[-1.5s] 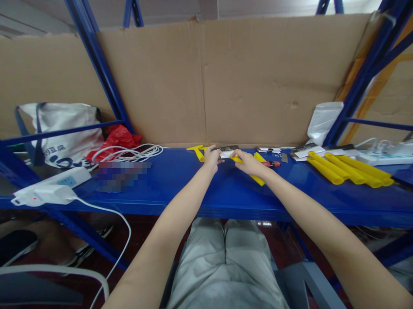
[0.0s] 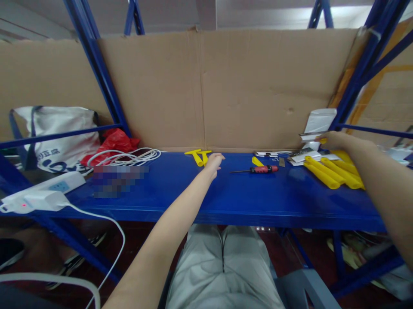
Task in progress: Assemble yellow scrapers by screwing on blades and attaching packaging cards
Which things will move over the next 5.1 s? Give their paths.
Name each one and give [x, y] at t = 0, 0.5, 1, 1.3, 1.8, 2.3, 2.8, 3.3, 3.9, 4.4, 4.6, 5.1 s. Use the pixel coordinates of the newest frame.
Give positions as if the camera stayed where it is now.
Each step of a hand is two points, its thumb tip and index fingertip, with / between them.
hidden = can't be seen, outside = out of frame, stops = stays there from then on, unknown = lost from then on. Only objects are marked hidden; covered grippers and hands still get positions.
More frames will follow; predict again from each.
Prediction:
yellow scraper: [303, 168] [337, 168] [347, 170] stops
black and white packaging card: [273, 153] [319, 153] [332, 153] stops
yellow scraper: [205, 157] [205, 157] [205, 157] [205, 157] [205, 157] [205, 156] [224, 161] [227, 164] [223, 167] stops
left hand: [224, 159]/[224, 154] [225, 160]/[226, 155] [227, 161]/[230, 159] [235, 166]/[241, 165] [202, 156]/[203, 155] [211, 163]/[208, 162] [223, 170]/[225, 168] [227, 166]/[224, 163] [232, 169]/[232, 163] [228, 169]/[231, 163] [225, 170]/[229, 163] [224, 169]/[227, 163]

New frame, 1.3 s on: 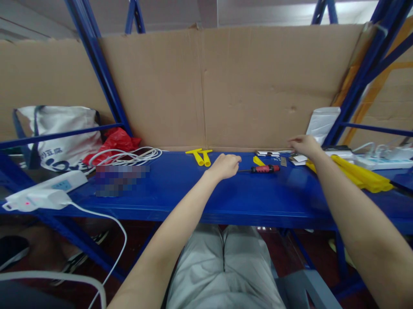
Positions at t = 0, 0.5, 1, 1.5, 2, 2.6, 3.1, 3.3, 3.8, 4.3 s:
yellow scraper: [206, 157] [206, 157] [206, 155] [225, 160] [228, 163] [224, 167] stops
left hand: [235, 165]/[242, 164] [203, 156]/[204, 154] [211, 162]/[208, 161] [223, 170]/[225, 167] [227, 166]/[225, 163] [233, 168]/[233, 162] [229, 169]/[232, 163] [225, 169]/[230, 162] stops
right hand: [291, 143]/[287, 142] [268, 157]/[265, 160] [269, 157]/[266, 160] [269, 158]/[266, 160] [268, 161]/[264, 164] [277, 159]/[274, 162] [294, 164]/[295, 163] [288, 163]/[290, 165] [281, 164]/[287, 163] [283, 163]/[289, 162]

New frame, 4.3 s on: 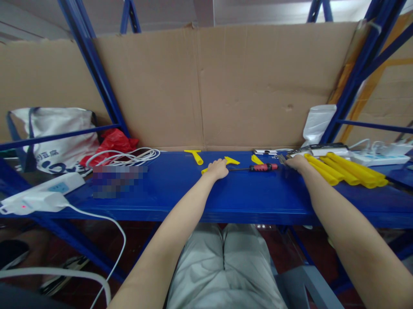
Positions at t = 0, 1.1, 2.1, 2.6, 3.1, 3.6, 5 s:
metal scraper blade: [283, 160] [242, 163] [240, 163] [242, 163] [255, 150] [255, 150] [237, 153]
left hand: [223, 168]/[227, 162] [228, 163]/[230, 161] [229, 162]/[231, 160] [229, 161]/[231, 160] [230, 161]/[232, 160] [226, 169]/[230, 164] [221, 169]/[227, 163]
right hand: [281, 161]/[287, 160] [249, 163]/[254, 162] [249, 169]/[248, 165] [248, 167]/[250, 168] [260, 154]/[260, 156] [258, 154]/[260, 156] [243, 156]/[241, 158]

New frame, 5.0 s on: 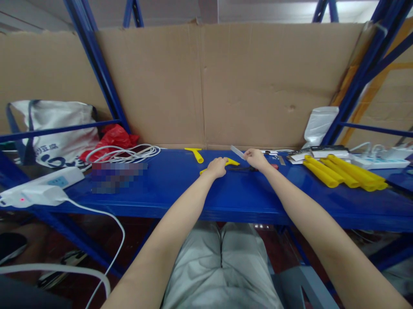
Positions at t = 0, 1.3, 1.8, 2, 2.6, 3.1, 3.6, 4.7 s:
red and black screwdriver: [259, 168] [259, 168] [259, 168] [259, 168] [259, 168] [266, 168] [275, 168] [289, 169]
left hand: [221, 168]/[228, 162] [228, 162]/[233, 155] [229, 161]/[236, 153] [230, 161]/[236, 153] [230, 161]/[234, 153] [229, 162]/[234, 154] stops
right hand: [243, 156]/[242, 158] [239, 157]/[241, 160] [237, 154]/[245, 156] [238, 155]/[245, 157] [243, 152]/[243, 155] [245, 160]/[241, 162] [255, 165]/[252, 169] [260, 161]/[262, 161]

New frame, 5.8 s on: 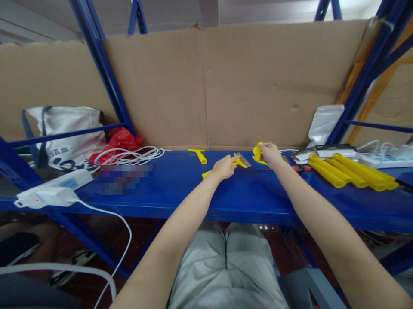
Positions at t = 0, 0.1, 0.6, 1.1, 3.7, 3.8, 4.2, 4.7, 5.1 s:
yellow plastic clamp plate: [257, 152] [253, 153] [241, 158] [244, 157] [248, 161] [247, 161] [247, 161] [247, 161] [246, 164]
right hand: [257, 145]/[254, 146] [252, 150]/[248, 149] [243, 157]/[244, 159] [241, 156]/[245, 156] unknown

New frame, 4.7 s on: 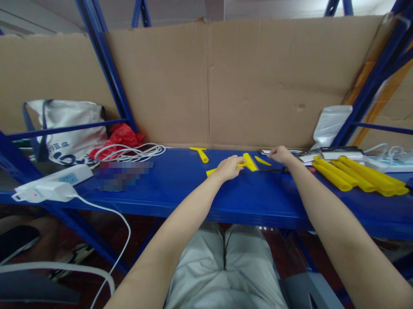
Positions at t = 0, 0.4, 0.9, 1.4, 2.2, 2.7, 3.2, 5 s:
yellow plastic clamp plate: [250, 161] [249, 164] [250, 165] [250, 166] [244, 154] [241, 159] [241, 160] [242, 166]
left hand: [241, 167]/[245, 161] [240, 169]/[244, 163] [242, 169]/[247, 164] [243, 169]/[248, 165] [236, 161]/[240, 154] [233, 166]/[235, 155] [230, 165]/[236, 156] [233, 170]/[237, 163]

